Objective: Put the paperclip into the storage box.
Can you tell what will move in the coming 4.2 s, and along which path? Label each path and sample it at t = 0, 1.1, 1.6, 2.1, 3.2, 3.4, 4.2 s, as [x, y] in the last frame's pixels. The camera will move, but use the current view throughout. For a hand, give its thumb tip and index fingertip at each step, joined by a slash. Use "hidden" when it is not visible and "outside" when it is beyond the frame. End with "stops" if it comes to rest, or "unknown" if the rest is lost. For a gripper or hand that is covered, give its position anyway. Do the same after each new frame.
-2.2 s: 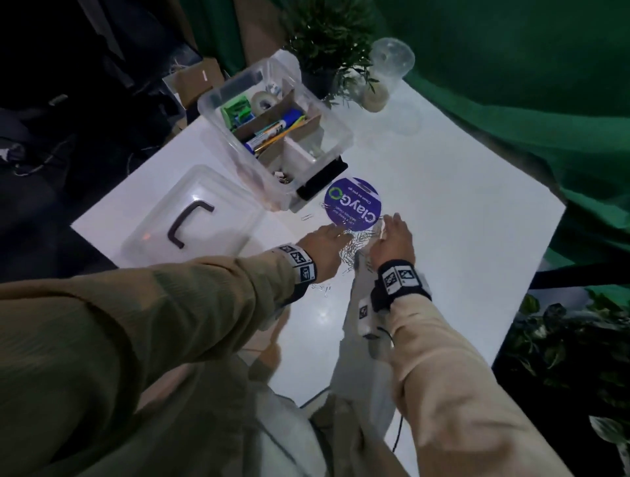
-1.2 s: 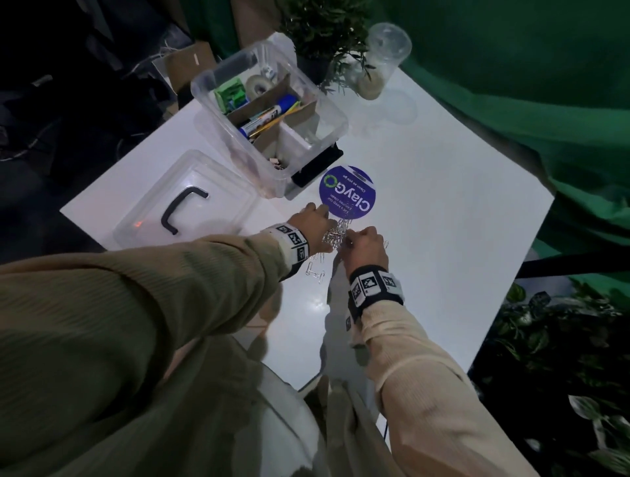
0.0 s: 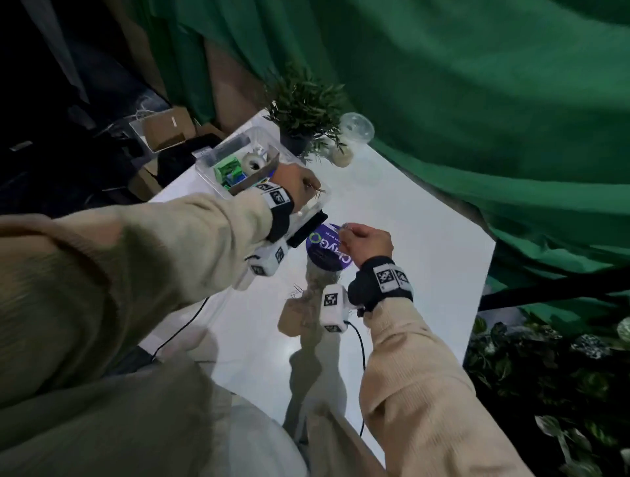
bunch of silver paperclips: [320, 281] [320, 281] [320, 281] [333, 294] [326, 308] [326, 308] [321, 304]
left hand: [313, 187]/[319, 186] [311, 206]/[321, 203] [294, 303]/[284, 266] [321, 284]/[333, 263] [308, 308]/[315, 282] [303, 329]/[292, 285] [313, 302]/[313, 287]
right hand: [340, 233]/[341, 230] [336, 215]/[333, 209] [358, 326]/[364, 313] [365, 321]/[374, 299] [322, 340]/[347, 320] [318, 339]/[341, 314] [330, 308]/[326, 292]

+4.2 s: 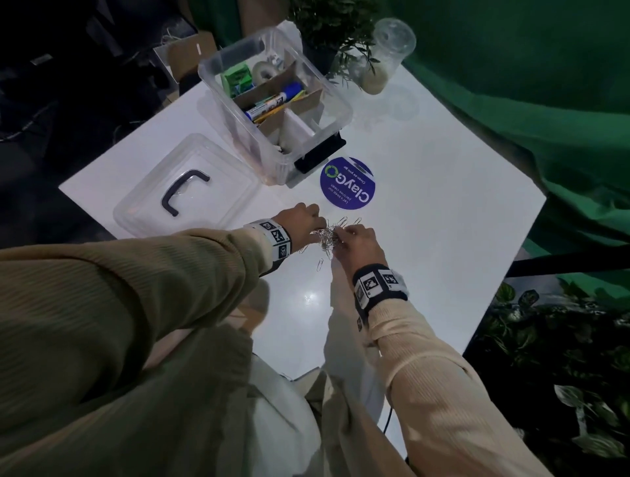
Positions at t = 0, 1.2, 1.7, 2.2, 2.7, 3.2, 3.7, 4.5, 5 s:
bunch of silver paperclips: [329, 239] [322, 225] [322, 225] [322, 225] [322, 225] [331, 231] [313, 243] [331, 246] [335, 248]
left hand: [320, 237]/[323, 223] [329, 146]/[331, 142] [314, 89]/[315, 97] [298, 87]/[308, 95] [308, 178]/[320, 178] [311, 225]/[332, 199] [300, 245]/[301, 209] [325, 273]/[322, 229] [329, 250]/[325, 247]
right hand: [339, 247]/[337, 231] [362, 169]/[358, 168] [342, 105]/[338, 107] [332, 99]/[331, 97] [375, 204]/[376, 189] [341, 265]/[347, 234] [329, 257]/[329, 227] [345, 264]/[343, 242] [342, 258]/[339, 229]

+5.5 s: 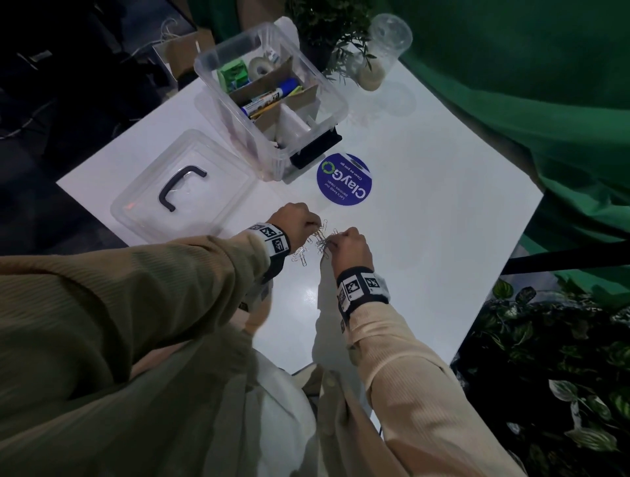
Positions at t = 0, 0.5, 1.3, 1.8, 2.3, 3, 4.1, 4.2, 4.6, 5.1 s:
bunch of silver paperclips: [321, 243] [315, 233] [315, 233] [315, 233] [315, 233] [322, 246] [348, 265] [347, 267] [354, 276] [362, 288]
left hand: [315, 225]/[317, 227] [326, 181]/[328, 177] [293, 91]/[309, 98] [283, 97]/[295, 100] [290, 250]/[306, 217] [312, 253]/[330, 222] [345, 252]/[351, 249] [345, 253]/[355, 254] [328, 223]/[331, 214] [333, 264]/[344, 234]
right hand: [335, 241]/[329, 240] [342, 229]/[342, 230] [329, 98]/[325, 100] [332, 94]/[329, 89] [348, 246]/[350, 236] [334, 271]/[332, 257] [360, 251]/[346, 251] [358, 253]/[349, 252] [365, 262]/[363, 275] [368, 268]/[361, 274]

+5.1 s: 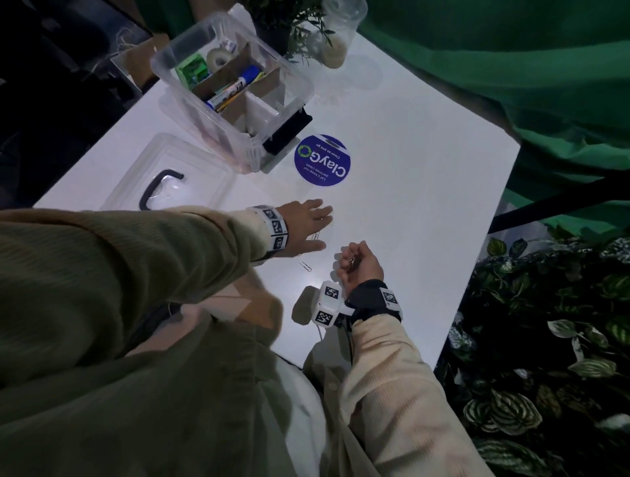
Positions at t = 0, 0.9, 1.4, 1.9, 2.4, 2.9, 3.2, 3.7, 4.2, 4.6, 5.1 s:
bunch of silver paperclips: [353, 262] [343, 254] [344, 253] [354, 255] hidden hidden hidden hidden hidden hidden [327, 257]
left hand: [323, 244]/[330, 214] [303, 235]/[311, 233] [316, 230]/[321, 224] [308, 218]/[311, 211] [283, 253]/[286, 227] [284, 243]/[283, 243] [279, 242]/[279, 230] [275, 250]/[270, 248] [274, 251]/[277, 240] [273, 247]/[267, 244] [315, 244]/[315, 242]
right hand: [359, 243]/[352, 249] [349, 236]/[346, 246] [347, 237]/[342, 239] [365, 236]/[359, 247] [351, 248]/[350, 256] [347, 243]/[345, 255] [346, 242]/[340, 258] [342, 242]/[338, 257] [341, 243]/[336, 259] [341, 241]/[335, 258] [334, 237]/[323, 244]

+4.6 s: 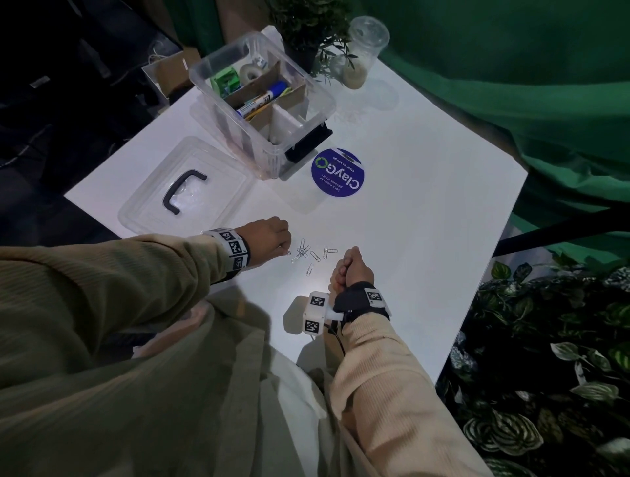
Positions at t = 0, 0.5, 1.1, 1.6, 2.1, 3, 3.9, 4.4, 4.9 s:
bunch of silver paperclips: hidden [339, 262] hidden hidden hidden hidden [351, 270] stops
left hand: [286, 250]/[281, 247] [328, 249]/[327, 248] [318, 278]/[311, 233] [305, 261]/[311, 244] [306, 243]/[307, 246] [316, 261]/[339, 246] [312, 239]/[315, 242] [320, 232]/[327, 227] [317, 263]/[320, 250]
right hand: [351, 249]/[345, 264] [345, 245]/[335, 250] [361, 245]/[361, 266] [351, 254]/[351, 271] [350, 255]/[349, 270] [370, 259]/[366, 273] [357, 255]/[352, 263] [363, 253]/[358, 263] [366, 261]/[360, 275]

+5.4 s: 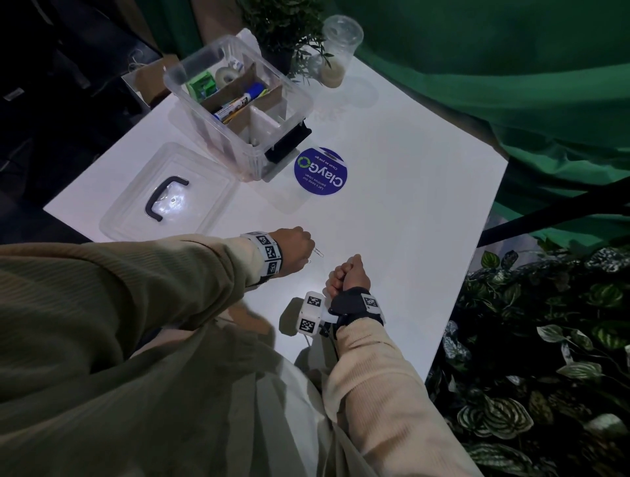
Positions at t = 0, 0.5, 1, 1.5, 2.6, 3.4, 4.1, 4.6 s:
bunch of silver paperclips: [340, 268] [340, 270] [340, 265] hidden [334, 264] hidden hidden [320, 263]
left hand: [307, 255]/[303, 252] [320, 244]/[317, 243] [340, 239]/[350, 233] [322, 252]/[320, 250] [287, 213]/[292, 211] [272, 257]/[268, 258] [285, 251]/[276, 250] [316, 256]/[316, 248]
right hand: [351, 258]/[347, 271] [348, 262]/[336, 258] [346, 255]/[339, 251] [353, 264]/[354, 273] [341, 247]/[338, 256] [314, 246]/[313, 258] [321, 250]/[320, 262] [324, 247]/[314, 247]

